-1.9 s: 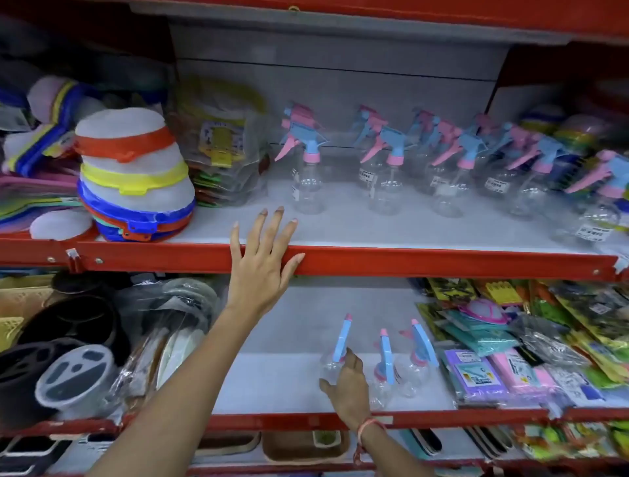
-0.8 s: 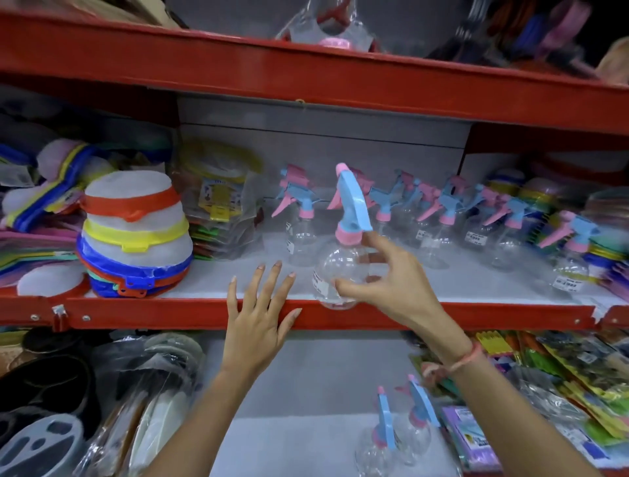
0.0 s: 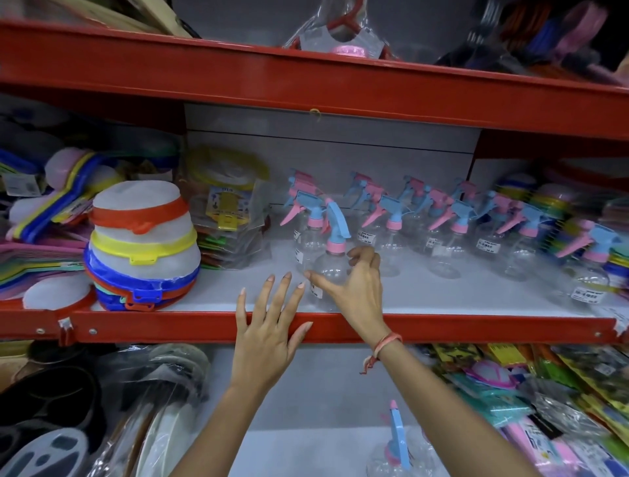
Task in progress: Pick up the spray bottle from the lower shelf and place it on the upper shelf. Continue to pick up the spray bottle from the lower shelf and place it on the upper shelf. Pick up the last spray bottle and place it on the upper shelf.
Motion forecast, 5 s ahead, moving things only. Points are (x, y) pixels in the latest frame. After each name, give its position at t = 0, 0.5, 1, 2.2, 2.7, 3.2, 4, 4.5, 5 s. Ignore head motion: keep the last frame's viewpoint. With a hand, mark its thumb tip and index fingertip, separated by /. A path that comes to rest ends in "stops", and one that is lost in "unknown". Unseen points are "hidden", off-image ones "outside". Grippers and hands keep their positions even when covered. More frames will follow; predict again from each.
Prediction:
clear spray bottle with blue and pink trigger: (392, 454) (392, 454) (392, 454) (469, 295) (418, 267) stops
clear spray bottle with blue and pink trigger: (423, 452) (423, 452) (423, 452) (423, 452) (423, 452) (423, 452) (423, 452) (427, 439) (533, 354)
right hand: (304, 275)/(347, 255) (332, 281)/(343, 247) (388, 425)/(412, 393) (426, 309)/(457, 279) (399, 278)/(420, 254) (401, 278)/(418, 256) (426, 408)/(464, 383) (404, 453)/(428, 440) (496, 369)/(521, 344)

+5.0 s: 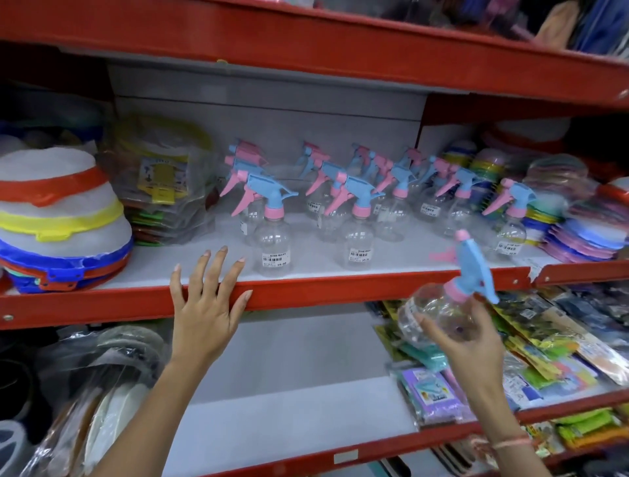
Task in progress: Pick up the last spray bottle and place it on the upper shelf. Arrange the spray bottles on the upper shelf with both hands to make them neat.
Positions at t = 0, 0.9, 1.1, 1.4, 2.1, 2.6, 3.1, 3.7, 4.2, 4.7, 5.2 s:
clear spray bottle with blue and pink trigger: (273, 232) (273, 232) (273, 232) (273, 232) (273, 232) (261, 237) stops
clear spray bottle with blue and pink trigger: (447, 300) (429, 227) (430, 228) (438, 228) (439, 227) (439, 227) (439, 227) (439, 227) (439, 227) (439, 227) (432, 228)
left hand: (243, 287)/(233, 257) (243, 290)/(232, 260) (243, 291)/(233, 260) (243, 293)/(232, 264) (227, 211)/(244, 224) (225, 214)/(245, 223) (268, 220)/(296, 229) (331, 205)/(334, 231) (327, 218)/(331, 223) (435, 210)/(414, 226) (434, 207)/(408, 230)
right hand: (419, 318)/(444, 295) (401, 227)/(446, 227) (406, 234)/(439, 230) (434, 240)/(445, 219) (316, 229)/(310, 232) (280, 214)/(272, 230) (399, 220)/(375, 230) (383, 221)/(366, 255) (409, 221)/(382, 235) (478, 221)/(457, 232) (471, 218)/(443, 248)

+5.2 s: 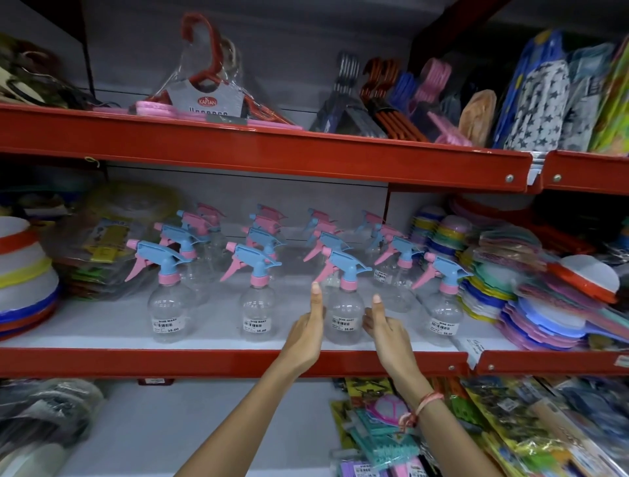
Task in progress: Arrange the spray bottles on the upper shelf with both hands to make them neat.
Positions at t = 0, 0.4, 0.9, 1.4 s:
clear spray bottle with blue and pink trigger: (445, 305) (445, 305) (439, 306) (427, 305)
left hand: (317, 282)/(329, 299) (359, 291)/(381, 305) (428, 288)/(433, 319) (415, 303)/(407, 299)
right hand: (375, 293)/(367, 320) (458, 301)/(440, 303) (468, 297)/(453, 315) (459, 298)/(452, 294)

